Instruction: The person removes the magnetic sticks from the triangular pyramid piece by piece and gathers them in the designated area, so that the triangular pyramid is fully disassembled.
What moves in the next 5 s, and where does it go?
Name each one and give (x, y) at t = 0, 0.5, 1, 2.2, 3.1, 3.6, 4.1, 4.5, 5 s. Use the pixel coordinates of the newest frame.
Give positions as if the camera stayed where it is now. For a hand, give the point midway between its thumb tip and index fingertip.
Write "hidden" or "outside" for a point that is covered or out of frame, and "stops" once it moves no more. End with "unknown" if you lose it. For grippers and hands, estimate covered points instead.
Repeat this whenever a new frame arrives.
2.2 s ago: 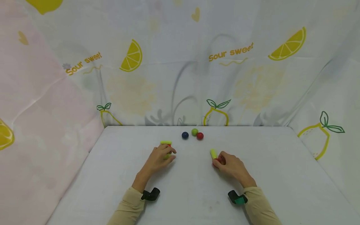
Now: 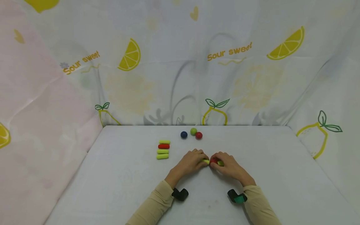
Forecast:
yellow-green magnetic stick: (204, 161) (204, 162) (197, 161) (176, 161) (165, 160) (163, 160) stops
left hand: (205, 163) (205, 163) (198, 163) (175, 163) (164, 162) (162, 162) (162, 162) (162, 162) (172, 163)

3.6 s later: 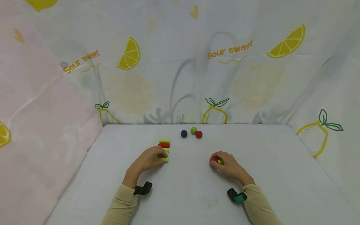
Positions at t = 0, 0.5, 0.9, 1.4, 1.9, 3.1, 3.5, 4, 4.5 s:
red magnetic ball: (214, 160) (214, 160) (214, 160) (214, 160) (214, 160) (208, 162) (208, 162) (207, 148) (208, 136)
left hand: (162, 161) (162, 161) (162, 161) (172, 162) (200, 165) (206, 163) (206, 163) (206, 149) (206, 137)

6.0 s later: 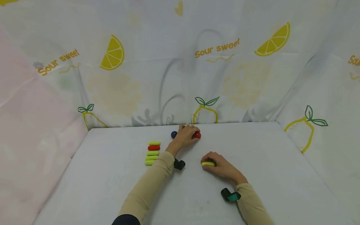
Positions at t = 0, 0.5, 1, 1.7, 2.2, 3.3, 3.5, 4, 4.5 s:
yellow-green magnetic stick: (208, 164) (208, 164) (208, 164) (204, 165) (178, 171) (156, 169) (153, 168) stops
left hand: (196, 136) (196, 135) (194, 135) (167, 130) (145, 127) (139, 130) (139, 130) (141, 131) (143, 133)
right hand: (199, 166) (200, 166) (203, 164) (203, 167) (179, 173) (156, 170) (154, 169) stops

